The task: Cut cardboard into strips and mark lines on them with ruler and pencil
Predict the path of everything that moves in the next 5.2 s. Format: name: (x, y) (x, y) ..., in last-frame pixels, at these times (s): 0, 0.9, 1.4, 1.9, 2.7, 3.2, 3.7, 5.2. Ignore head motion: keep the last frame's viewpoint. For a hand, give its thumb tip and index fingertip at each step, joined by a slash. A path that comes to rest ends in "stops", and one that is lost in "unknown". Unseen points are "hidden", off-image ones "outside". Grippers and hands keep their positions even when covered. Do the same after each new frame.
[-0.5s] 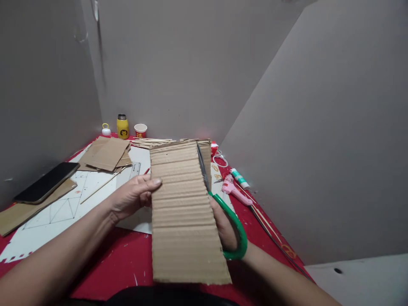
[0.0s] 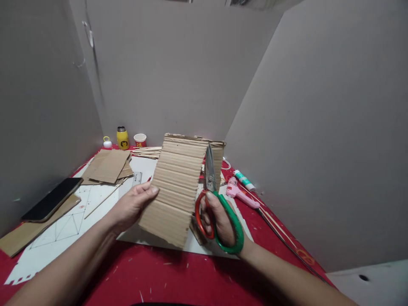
green and orange handled scissors: (212, 194) (223, 225) (307, 175) (256, 157) (200, 182) (200, 187) (195, 189) (199, 179)
wide corrugated cardboard piece with printed back: (175, 190) (145, 182) (154, 205) (133, 148) (120, 184) (135, 181) (126, 191) (140, 189)
medium-width corrugated cardboard strip: (217, 166) (210, 183) (229, 218) (184, 214) (165, 228) (165, 236) (160, 239) (172, 234)
left hand: (163, 190)/(165, 195) (126, 178)/(133, 173) (121, 196)/(133, 192) (147, 190)/(152, 187) (164, 196)/(161, 221) unknown
right hand: (207, 192)/(202, 214) (219, 240)/(216, 242) (254, 199)/(242, 195) (207, 171)/(201, 175) (175, 209)/(164, 198) (180, 211)/(175, 202) (176, 209)/(175, 205) (186, 196)/(183, 191)

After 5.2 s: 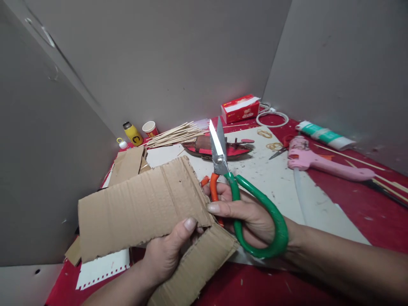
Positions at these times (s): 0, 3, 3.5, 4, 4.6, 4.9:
green and orange handled scissors: (225, 173) hidden (198, 250) (199, 250) (200, 245) (194, 256)
wide corrugated cardboard piece with printed back: (144, 207) hidden (72, 247) (63, 253) (77, 246) (79, 245)
medium-width corrugated cardboard strip: (196, 268) hidden (154, 262) (150, 273) (158, 274) (159, 274)

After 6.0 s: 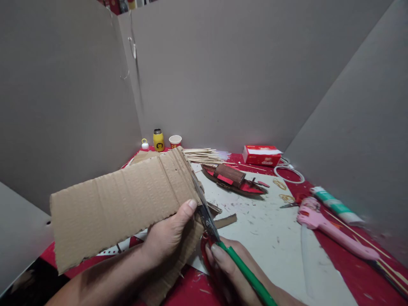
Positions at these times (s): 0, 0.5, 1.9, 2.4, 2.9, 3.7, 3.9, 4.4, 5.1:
green and orange handled scissors: (217, 240) (229, 223) (234, 227) (230, 226) (232, 226) (232, 224) (233, 224) (236, 225) (240, 229)
wide corrugated cardboard piece with printed back: (122, 208) (159, 180) (159, 216) (158, 217) (156, 221) (161, 223) (165, 220) (163, 229) (165, 231)
medium-width corrugated cardboard strip: (178, 259) (207, 215) (187, 243) (180, 241) (174, 248) hidden hidden hidden hidden
left hand: (190, 199)/(192, 195) (213, 242)/(214, 219) (185, 170)/(170, 182) (184, 174)/(171, 187) (186, 177)/(175, 190) (189, 180)/(177, 195) (189, 177)/(185, 192) (193, 183)/(176, 198) (193, 186)/(181, 203)
right hand: (210, 249)/(217, 280) (218, 220)/(227, 252) (226, 231)/(246, 253) (222, 233)/(235, 249) (223, 231)/(244, 251) (222, 228)/(242, 248) (223, 228)/(245, 247) (223, 231)/(238, 249) (227, 237)/(240, 254)

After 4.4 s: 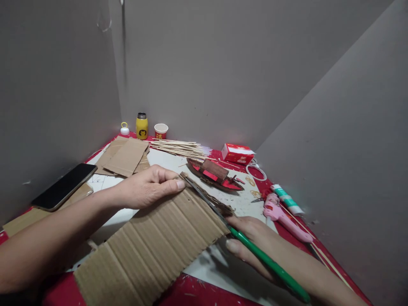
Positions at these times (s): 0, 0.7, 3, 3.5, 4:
green and orange handled scissors: (229, 228) (233, 232) (243, 250) hidden hidden
wide corrugated cardboard piece with printed back: (153, 245) (155, 246) (137, 144) hidden (90, 134)
left hand: (195, 183)/(168, 199) (194, 186)/(174, 206) (99, 91)/(107, 93) unknown
right hand: (219, 238)/(227, 251) (223, 244)/(228, 255) (251, 270)/(246, 263) outside unknown

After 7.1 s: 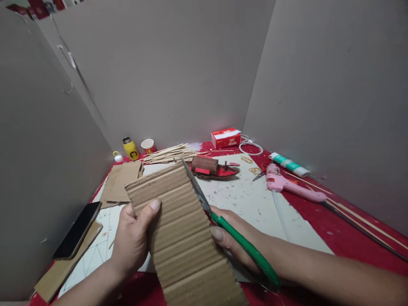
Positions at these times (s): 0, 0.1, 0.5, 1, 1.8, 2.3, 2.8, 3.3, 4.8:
green and orange handled scissors: (212, 215) (212, 215) (214, 216) (215, 217) (224, 191) (230, 175) (229, 169) (262, 156) (216, 202)
wide corrugated cardboard piece with printed back: (183, 235) (184, 236) (186, 236) (188, 238) (169, 203) (182, 217) (182, 238) (191, 156) (140, 159)
left hand: (161, 199)/(161, 195) (161, 199)/(162, 194) (163, 199)/(164, 195) (164, 200)/(165, 197) (176, 225)/(209, 212) (143, 199)/(150, 171) (188, 211)/(191, 219) (164, 193)/(167, 181) (149, 175)/(137, 151)
right hand: (211, 230)/(186, 224) (212, 229)/(186, 224) (213, 227)/(185, 223) (209, 224)/(199, 240) unknown

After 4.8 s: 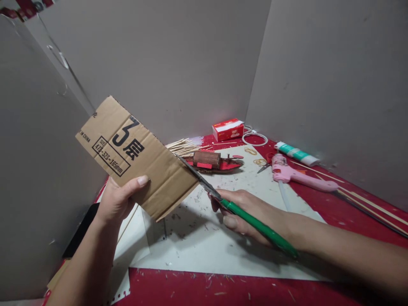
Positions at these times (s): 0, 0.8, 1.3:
right hand: (220, 222)/(222, 216) (214, 224)/(225, 221) (226, 209)/(220, 212)

